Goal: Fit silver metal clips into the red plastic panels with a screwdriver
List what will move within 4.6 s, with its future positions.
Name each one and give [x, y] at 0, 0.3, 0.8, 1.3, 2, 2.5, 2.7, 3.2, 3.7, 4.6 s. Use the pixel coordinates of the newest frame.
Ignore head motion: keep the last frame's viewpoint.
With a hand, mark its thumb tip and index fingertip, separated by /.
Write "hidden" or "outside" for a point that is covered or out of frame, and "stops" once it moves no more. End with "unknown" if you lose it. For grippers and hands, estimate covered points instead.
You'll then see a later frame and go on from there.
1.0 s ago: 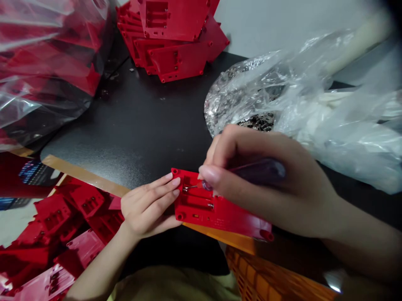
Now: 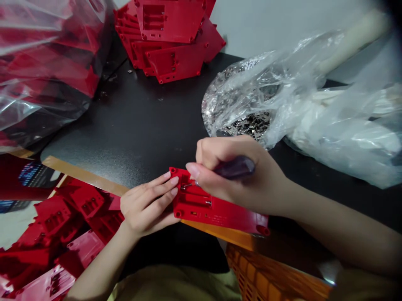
red plastic panel: [219, 204] [218, 206] [218, 207] [218, 206] [220, 204] [220, 201] [219, 201] [218, 201] [214, 206] [208, 233]
purple-handled screwdriver: [223, 171] [220, 171] [224, 180] [221, 178] [222, 168] [214, 159] [211, 162] [211, 161] [226, 186] [233, 199]
left hand: [184, 213]/[177, 192] [184, 211]/[176, 192] [183, 211]/[177, 194] [183, 211]/[177, 193] [189, 215]/[178, 193] [185, 212]/[178, 192] [185, 212]/[177, 191] [184, 212]/[178, 192] [183, 210]/[178, 193] [158, 220]/[166, 202]
right hand: [190, 168]/[228, 182] [185, 174]/[218, 162] [187, 177]/[226, 182] [186, 171]/[226, 182] [186, 152]/[226, 172] [179, 153]/[221, 163] [174, 156]/[220, 163] [183, 150]/[216, 164] [190, 166]/[227, 189] [202, 208]/[202, 201]

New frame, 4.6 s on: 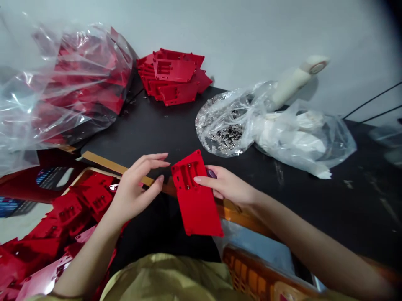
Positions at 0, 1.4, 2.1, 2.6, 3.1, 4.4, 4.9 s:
red plastic panel: [196, 196] [121, 298] [169, 268] [171, 179] [170, 177] [169, 173] [169, 172]
purple-handled screwdriver: [212, 174] [149, 265] [174, 241] [197, 159] [197, 177] [188, 194] [191, 194]
left hand: [166, 177]/[171, 167] [120, 285]/outside [168, 257]/[161, 256] [166, 194]/[171, 192] [170, 201]/[171, 196] [170, 197]/[169, 196] [167, 195]/[167, 198]
right hand: [192, 177]/[193, 179] [123, 282]/[134, 288] [179, 259]/[188, 269] [185, 135]/[188, 156] [194, 176]/[205, 176] [190, 196]/[181, 193] [188, 197]/[184, 194]

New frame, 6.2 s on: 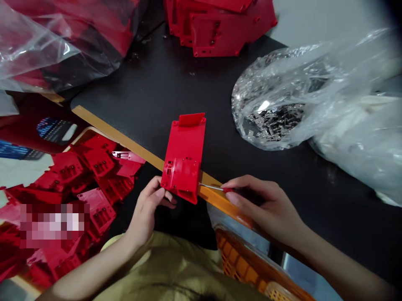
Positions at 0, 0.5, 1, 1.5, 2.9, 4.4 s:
red plastic panel: [185, 156] [185, 148] [189, 143] [193, 138] [189, 141] [189, 136]
purple-handled screwdriver: [231, 191] [237, 183] [235, 179] [225, 175] [223, 168] [226, 171]
left hand: [166, 187]/[173, 187] [182, 172]/[173, 176] [173, 163]/[163, 161] [199, 160]/[204, 143] [194, 170]/[194, 149] [192, 158]/[194, 135]
right hand: [226, 194]/[221, 191] [231, 185]/[228, 184] [227, 182]/[222, 179] [222, 176]/[216, 175] [214, 169]/[219, 179] [220, 170]/[212, 173]

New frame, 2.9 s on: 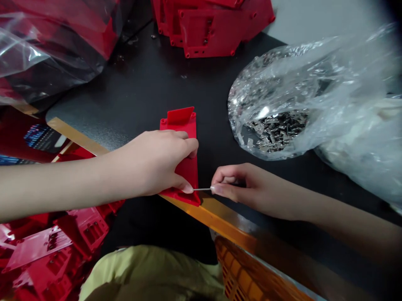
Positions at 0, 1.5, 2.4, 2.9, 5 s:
red plastic panel: [180, 156] [178, 153] [181, 154] [180, 154] [184, 145]
purple-handled screwdriver: [220, 187] [223, 191] [225, 186] [222, 185] [249, 181]
left hand: [187, 189]/[186, 166] [182, 180]/[185, 151] [197, 189]/[192, 158] [196, 184]/[195, 158] [178, 189]/[184, 189]
right hand: [209, 189]/[216, 199] [216, 190]/[208, 192] [215, 186]/[207, 189] [218, 184]/[218, 197] unknown

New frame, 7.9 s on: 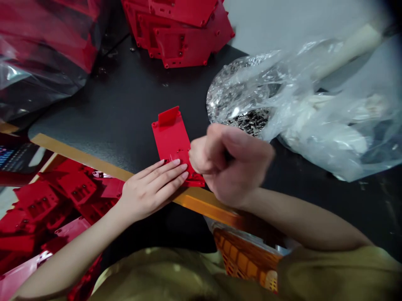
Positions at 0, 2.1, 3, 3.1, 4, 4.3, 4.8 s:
red plastic panel: [175, 147] [161, 106] [204, 168] [206, 168] [211, 183] stops
purple-handled screwdriver: [223, 156] hidden [262, 150] stops
silver metal clip: hidden hidden hidden hidden hidden [191, 140] [179, 154]
left hand: [177, 189]/[187, 176] [140, 49]/[136, 53] [175, 123]/[166, 117] [175, 134]/[169, 130] [173, 154]/[176, 137] [173, 159]/[177, 139] [173, 159]/[177, 140]
right hand: [206, 119]/[223, 171] outside/[394, 259] [235, 126]/[232, 123] [237, 127]/[235, 125] [198, 146]/[191, 142] [192, 146]/[183, 138] [184, 147]/[179, 151]

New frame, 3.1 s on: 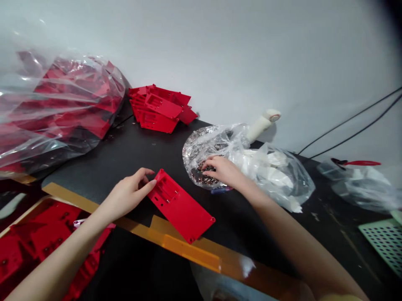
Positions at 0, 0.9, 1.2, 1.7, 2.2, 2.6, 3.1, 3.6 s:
red plastic panel: [180, 206] [182, 217] [182, 216] [182, 217] [182, 217] [181, 219] stops
silver metal clip: hidden hidden [166, 184] [159, 194] [161, 195] hidden hidden hidden
left hand: [157, 179]/[154, 176] [154, 194]/[159, 181] [154, 198]/[159, 182] stops
right hand: [204, 172]/[203, 170] [170, 187]/[166, 184] [166, 187]/[161, 182] [162, 188]/[159, 192] [166, 189]/[160, 194] [164, 197]/[160, 193] [161, 196]/[167, 199] [163, 201]/[166, 203]

